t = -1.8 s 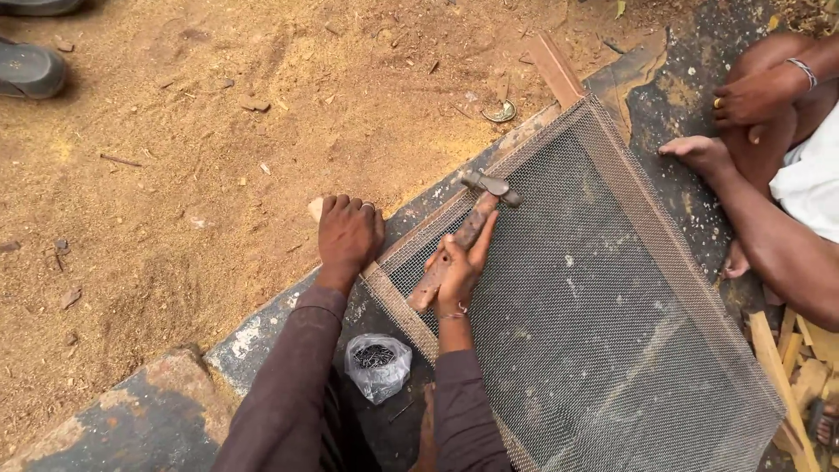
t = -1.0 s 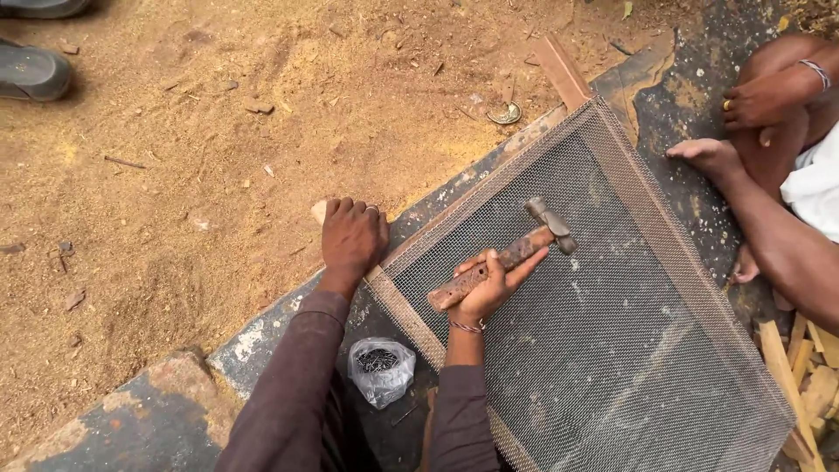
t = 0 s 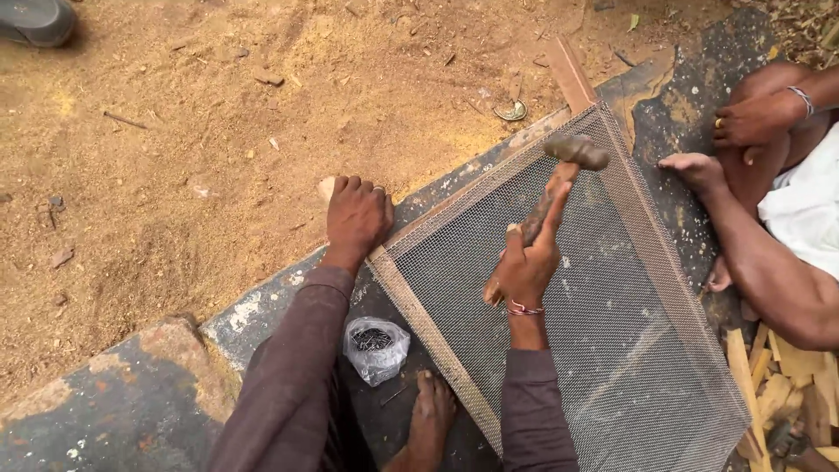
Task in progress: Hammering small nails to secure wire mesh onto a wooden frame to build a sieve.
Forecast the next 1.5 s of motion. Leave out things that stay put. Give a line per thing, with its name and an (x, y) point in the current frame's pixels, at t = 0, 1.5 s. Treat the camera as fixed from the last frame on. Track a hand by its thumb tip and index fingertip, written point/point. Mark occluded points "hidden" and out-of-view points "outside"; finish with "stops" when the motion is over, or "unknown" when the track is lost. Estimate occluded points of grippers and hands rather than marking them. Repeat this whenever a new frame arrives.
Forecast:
ball-peen hammer with wooden handle: (545, 210) (630, 420)
left hand: (390, 200)/(375, 208) (376, 342)/(376, 337)
right hand: (510, 229)/(563, 188) (611, 446)/(638, 380)

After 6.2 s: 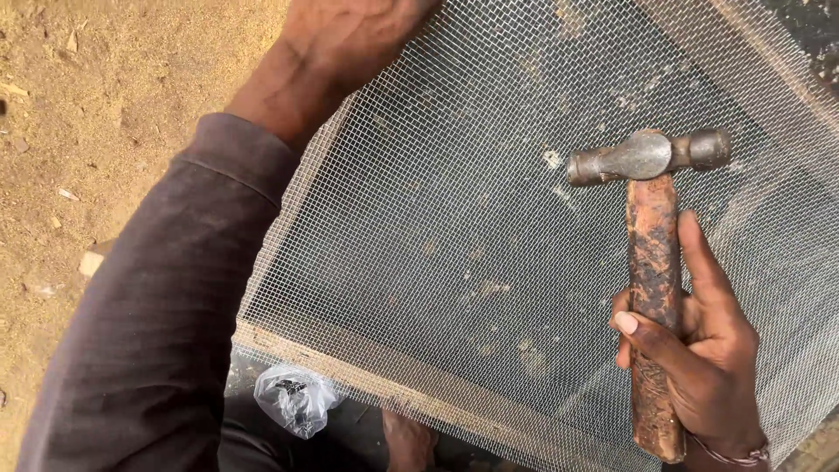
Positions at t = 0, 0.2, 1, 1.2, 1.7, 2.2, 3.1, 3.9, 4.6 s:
ball-peen hammer with wooden handle: (653, 262) (630, 220) (431, 91) (434, 84) (444, 81) (486, 77) (465, 68) (473, 74) (446, 59)
right hand: (632, 315)/(685, 222) (599, 270)/(664, 164) (406, 124)/(473, 33) (407, 118)/(480, 19) (417, 116)/(486, 21) (450, 117)/outside (433, 109)/(522, 13) (447, 109)/outside (431, 100)/outside

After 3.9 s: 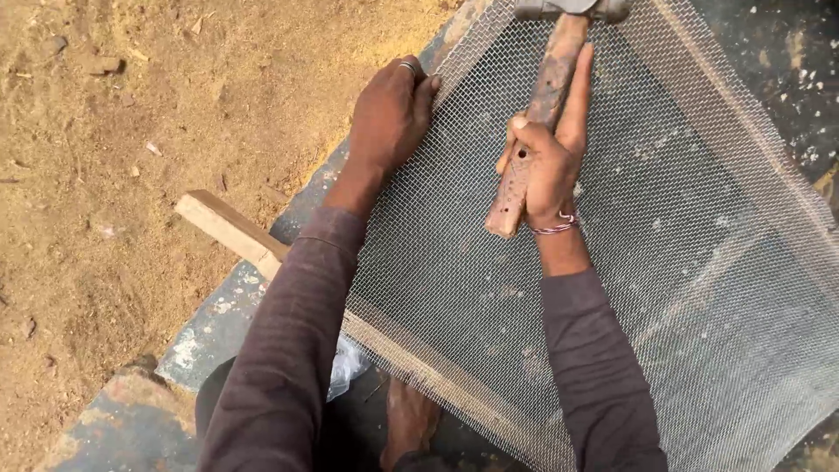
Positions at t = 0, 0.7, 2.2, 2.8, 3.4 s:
ball-peen hammer with wooden handle: (547, 102) (531, 87) (510, 100) (501, 114) (581, 108)
left hand: (436, 79)/(420, 86) (430, 77)/(414, 84) (330, 363)/(330, 342) (324, 346)/(320, 329) (358, 367)/(367, 351)
right hand: (522, 124)/(594, 45) (509, 117)/(572, 33) (496, 132)/(517, 32) (497, 145)/(503, 42) (550, 141)/(622, 19)

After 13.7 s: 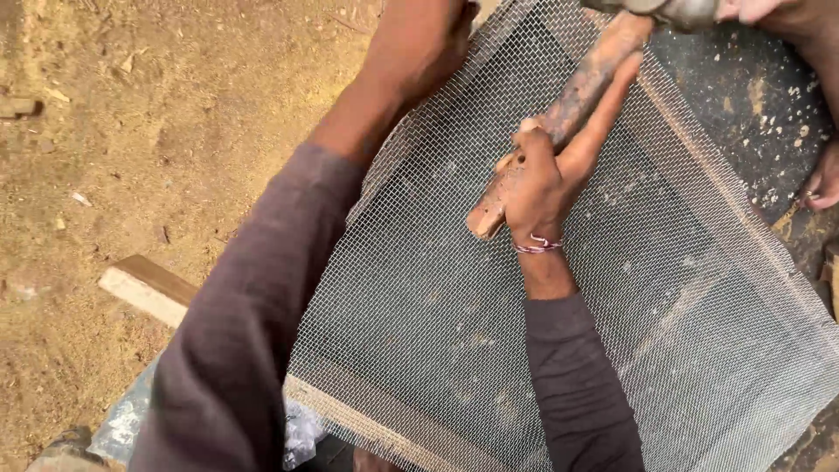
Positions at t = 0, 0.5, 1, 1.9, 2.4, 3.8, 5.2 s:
ball-peen hammer with wooden handle: (577, 105) (599, 105) (536, 87) (538, 94) (554, 115) (514, 90) (564, 61)
right hand: (524, 135)/(623, 72) (514, 122)/(620, 59) (511, 108)/(614, 60) (499, 107)/(598, 55) (519, 119)/(627, 79) (517, 109)/(614, 59) (545, 92)/outside

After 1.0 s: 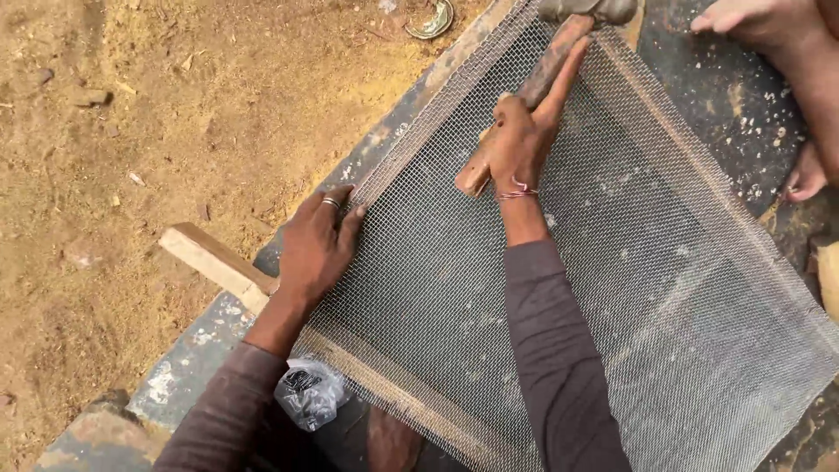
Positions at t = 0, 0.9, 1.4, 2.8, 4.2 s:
ball-peen hammer with wooden handle: (535, 87) (536, 93) (551, 109) (517, 83) (557, 65)
right hand: (514, 106)/(598, 61) (504, 105)/(585, 59) (521, 111)/(610, 79) (519, 102)/(595, 51) (543, 92)/outside

